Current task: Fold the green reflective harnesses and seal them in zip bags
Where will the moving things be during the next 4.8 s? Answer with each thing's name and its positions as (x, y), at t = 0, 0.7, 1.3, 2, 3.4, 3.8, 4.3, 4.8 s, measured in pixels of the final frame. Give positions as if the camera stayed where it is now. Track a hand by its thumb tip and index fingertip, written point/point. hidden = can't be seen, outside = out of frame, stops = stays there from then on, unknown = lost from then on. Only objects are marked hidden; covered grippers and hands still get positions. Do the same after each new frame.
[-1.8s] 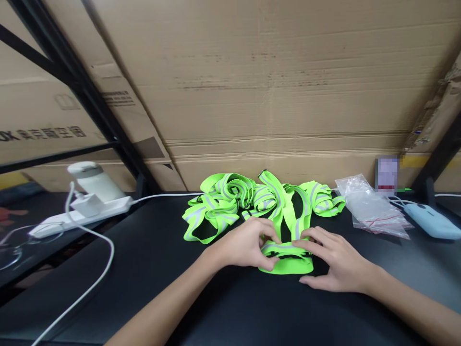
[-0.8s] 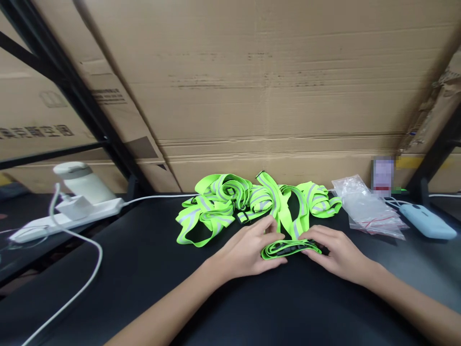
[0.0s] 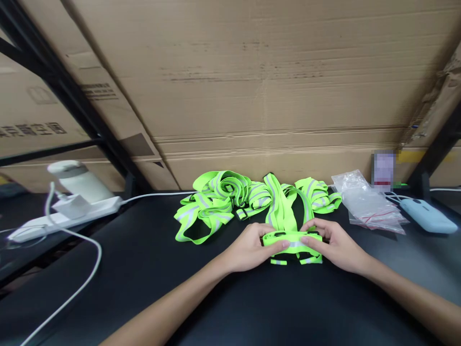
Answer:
left hand: (290, 244)/(280, 254) (289, 236)/(273, 255) (285, 235)/(278, 249) (287, 258)/(282, 240) (286, 249)/(287, 234) (283, 243)/(285, 228) (285, 242)/(285, 239) (284, 242)/(286, 234)
right hand: (301, 238)/(301, 238) (300, 241)/(310, 256) (302, 236)/(303, 242) (299, 258)/(300, 245) (304, 236)/(302, 235) (304, 237)/(305, 230) (305, 242)/(302, 237) (304, 239)/(306, 241)

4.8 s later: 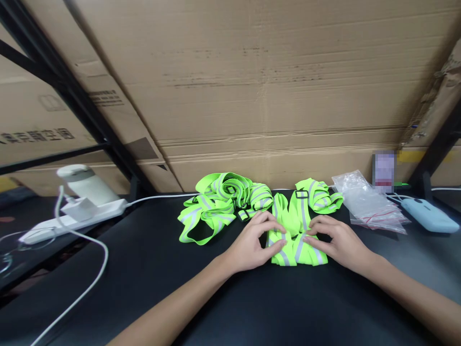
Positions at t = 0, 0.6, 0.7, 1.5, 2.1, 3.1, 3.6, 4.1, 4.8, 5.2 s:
green reflective harness: (296, 242) (296, 243) (296, 242) (295, 249) (292, 260) (292, 280) (287, 281) (285, 277) (284, 271) (294, 261)
left hand: (285, 241)/(288, 233) (291, 270)/(292, 239) (291, 269)/(290, 238) (289, 264)/(286, 253) (278, 226)/(287, 250) (290, 229)/(289, 225) (307, 240)/(299, 237) (306, 232)/(296, 232) (287, 232)/(284, 215) (296, 293)/(286, 252)
right hand: (305, 239)/(307, 241) (311, 260)/(305, 243) (311, 258)/(306, 247) (308, 240)/(302, 237) (307, 248)/(292, 246) (292, 273)/(294, 277) (288, 273)/(292, 276) (289, 265)/(298, 275) (292, 258)/(298, 254) (298, 244)/(305, 248)

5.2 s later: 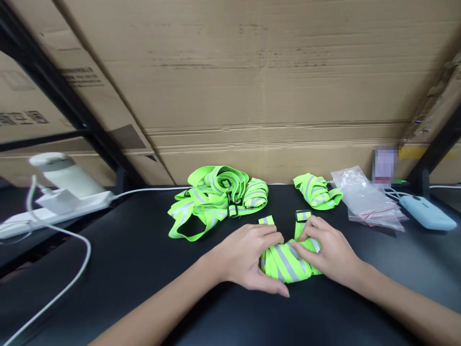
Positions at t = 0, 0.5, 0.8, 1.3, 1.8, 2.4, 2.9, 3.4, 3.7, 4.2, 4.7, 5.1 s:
green reflective harness: (290, 259) (294, 244) (293, 237) (292, 233) (292, 234) (295, 234) (296, 235) (293, 235) (294, 235) (297, 263) (290, 297) (296, 273)
clear zip bag: (357, 190) (357, 190) (357, 190) (357, 190) (357, 190) (357, 190) (357, 190) (357, 190) (357, 190) (357, 190) (356, 188) (337, 154)
left hand: (292, 295)/(281, 250) (281, 260)/(284, 236) (282, 244)/(284, 236) (279, 222)/(273, 233) (280, 222)/(274, 231) (282, 235)/(287, 226) (286, 243)/(292, 244) (289, 239)/(296, 236) (294, 235)/(293, 228) (296, 200)/(293, 204) (369, 230)/(362, 220) (325, 161)/(332, 159)
right hand: (294, 242)/(301, 246) (305, 280)/(301, 231) (304, 252)/(305, 236) (302, 234)/(309, 227) (303, 231)/(306, 220) (309, 239)/(298, 209) (317, 241)/(295, 213) (311, 243)/(291, 226) (291, 240)/(294, 222) (296, 283)/(300, 248) (293, 326)/(295, 279) (297, 298)/(300, 256)

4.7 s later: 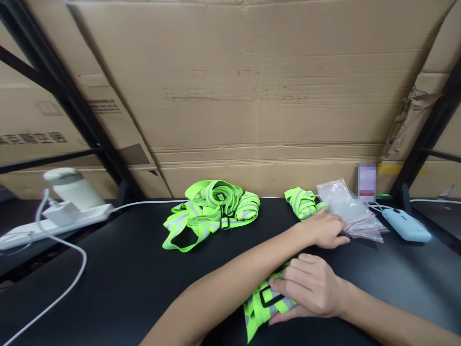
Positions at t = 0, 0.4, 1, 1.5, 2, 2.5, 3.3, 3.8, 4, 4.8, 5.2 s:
green reflective harness: (268, 302) (274, 279) (295, 258) (299, 258) (303, 256) (302, 254) (301, 245) (296, 247) (296, 245) (292, 238) (285, 225)
clear zip bag: (341, 202) (318, 172) (274, 208) (269, 201) (270, 199) (274, 199) (285, 192) (281, 193) (282, 193) (286, 198) (291, 203)
left hand: (350, 242)/(345, 232) (302, 179)/(308, 177) (269, 226)/(275, 222) (266, 230)/(280, 215) (272, 234)/(291, 224) (276, 245)/(300, 237) (269, 222)/(260, 230) (286, 229)/(293, 221) (289, 233)/(295, 223) (298, 255)/(289, 219) (285, 243)/(281, 217)
right hand: (268, 328)/(274, 286) (273, 302)/(279, 263) (287, 241)/(287, 241) (291, 229)/(292, 238) (293, 226)/(291, 234) (296, 225)/(296, 228) (300, 221)/(304, 213) (296, 228)/(304, 218) (296, 228)/(302, 218) (294, 230)/(303, 222) (287, 241)/(295, 223)

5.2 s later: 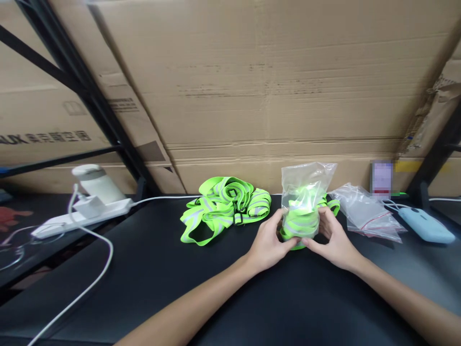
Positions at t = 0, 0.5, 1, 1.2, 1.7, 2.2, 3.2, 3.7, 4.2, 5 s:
green reflective harness: (300, 221) (300, 221) (303, 221) (302, 222) (302, 223) (298, 216) (291, 226) (294, 223) stops
clear zip bag: (304, 199) (306, 202) (308, 208) (308, 209) (307, 209) (299, 202) (287, 220) (288, 217) (289, 221) (298, 226)
left hand: (300, 239)/(295, 213) (302, 241)/(297, 215) (302, 243)/(297, 223) (302, 247)/(297, 222) (301, 237)/(299, 226) (297, 246)/(295, 226) (299, 237)/(277, 240) (296, 232)/(291, 234) (293, 236)/(296, 239) (300, 238)/(304, 236)
right hand: (303, 237)/(311, 219) (307, 231)/(310, 217) (307, 238)/(306, 212) (306, 239)/(304, 214) (307, 251)/(303, 222) (305, 235)/(302, 223) (305, 236)/(301, 215) (305, 238)/(299, 212) (301, 232)/(306, 223) (301, 242)/(301, 228)

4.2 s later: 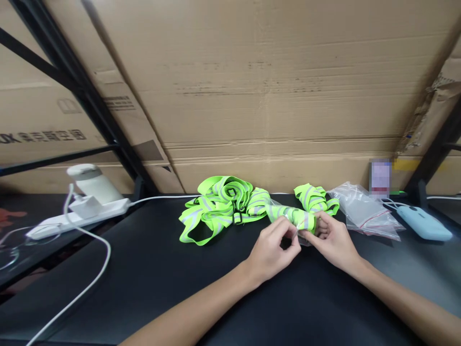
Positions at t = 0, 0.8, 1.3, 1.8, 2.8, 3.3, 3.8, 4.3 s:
green reflective harness: (294, 220) (297, 222) (294, 219) (286, 212) stops
clear zip bag: (290, 220) (298, 225) (296, 222) (287, 216) stops
left hand: (293, 234)/(296, 237) (300, 237)/(304, 235) (291, 236)/(297, 228) (287, 228)/(291, 225) (288, 225)/(287, 227) (283, 229)/(290, 218) (272, 230)/(281, 229) (277, 228)/(276, 232)
right hand: (301, 230)/(306, 222) (301, 240)/(301, 227) (306, 235)/(302, 215) (304, 227)/(298, 217) (305, 230)/(297, 230) (308, 229)/(302, 224) (312, 227)/(307, 229) (314, 225)/(308, 228)

